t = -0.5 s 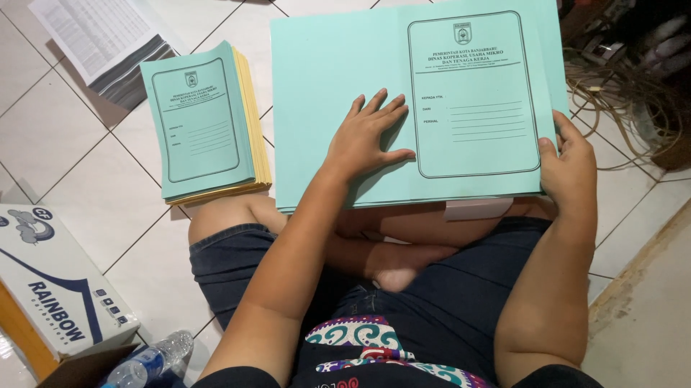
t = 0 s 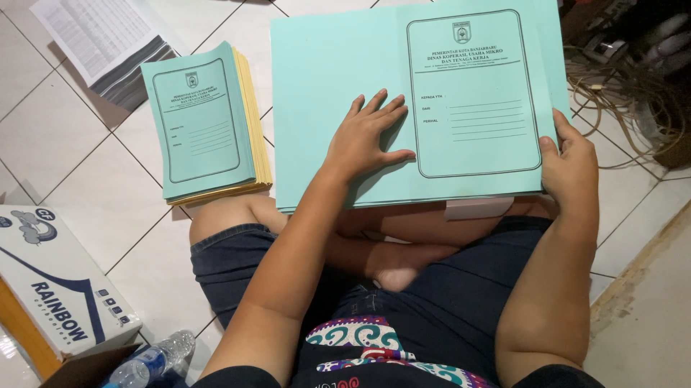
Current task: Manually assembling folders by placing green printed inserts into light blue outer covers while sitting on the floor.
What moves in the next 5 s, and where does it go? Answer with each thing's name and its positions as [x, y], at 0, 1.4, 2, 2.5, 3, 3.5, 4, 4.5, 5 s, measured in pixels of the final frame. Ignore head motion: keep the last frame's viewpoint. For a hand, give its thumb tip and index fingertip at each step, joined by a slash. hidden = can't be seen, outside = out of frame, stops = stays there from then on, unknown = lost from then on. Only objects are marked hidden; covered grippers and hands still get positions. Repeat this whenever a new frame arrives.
green folder with printed cover: [480, 99] [479, 98] [457, 105] [431, 103] [421, 101] [422, 111] [425, 110] [418, 110] [409, 109]
left hand: [415, 158]/[405, 107] [402, 144]/[400, 112] [377, 142]/[390, 114] [294, 141]/[288, 95] [396, 106]/[400, 77] [388, 109]/[381, 72] [400, 107]/[383, 68] [401, 103]/[383, 69] [397, 100]/[386, 69]
right hand: [547, 146]/[557, 116] [586, 131]/[537, 108] [388, 179]/[398, 144] [390, 180]/[406, 139] [390, 172]/[401, 133] [391, 58]/[396, 22] [400, 62]/[414, 32] [468, 117]/[489, 89] [488, 86]/[518, 58]

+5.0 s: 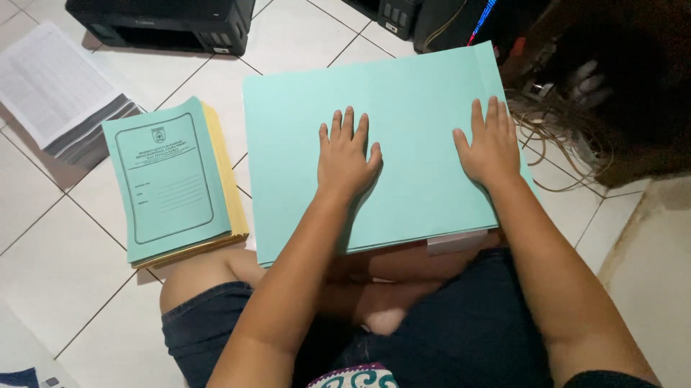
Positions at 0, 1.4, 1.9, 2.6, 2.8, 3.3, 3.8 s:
left hand: [376, 146]/[363, 118] [387, 176]/[367, 140] [332, 239]/[316, 205] [340, 241]/[316, 205] [370, 238]/[345, 199] [399, 108]/[378, 79] [394, 147]/[385, 113]
right hand: [456, 130]/[478, 105] [472, 168]/[495, 140] [402, 170]/[420, 137] [384, 114]/[385, 87] [460, 128]/[477, 101] [482, 158]/[503, 128] [482, 151]/[502, 122]

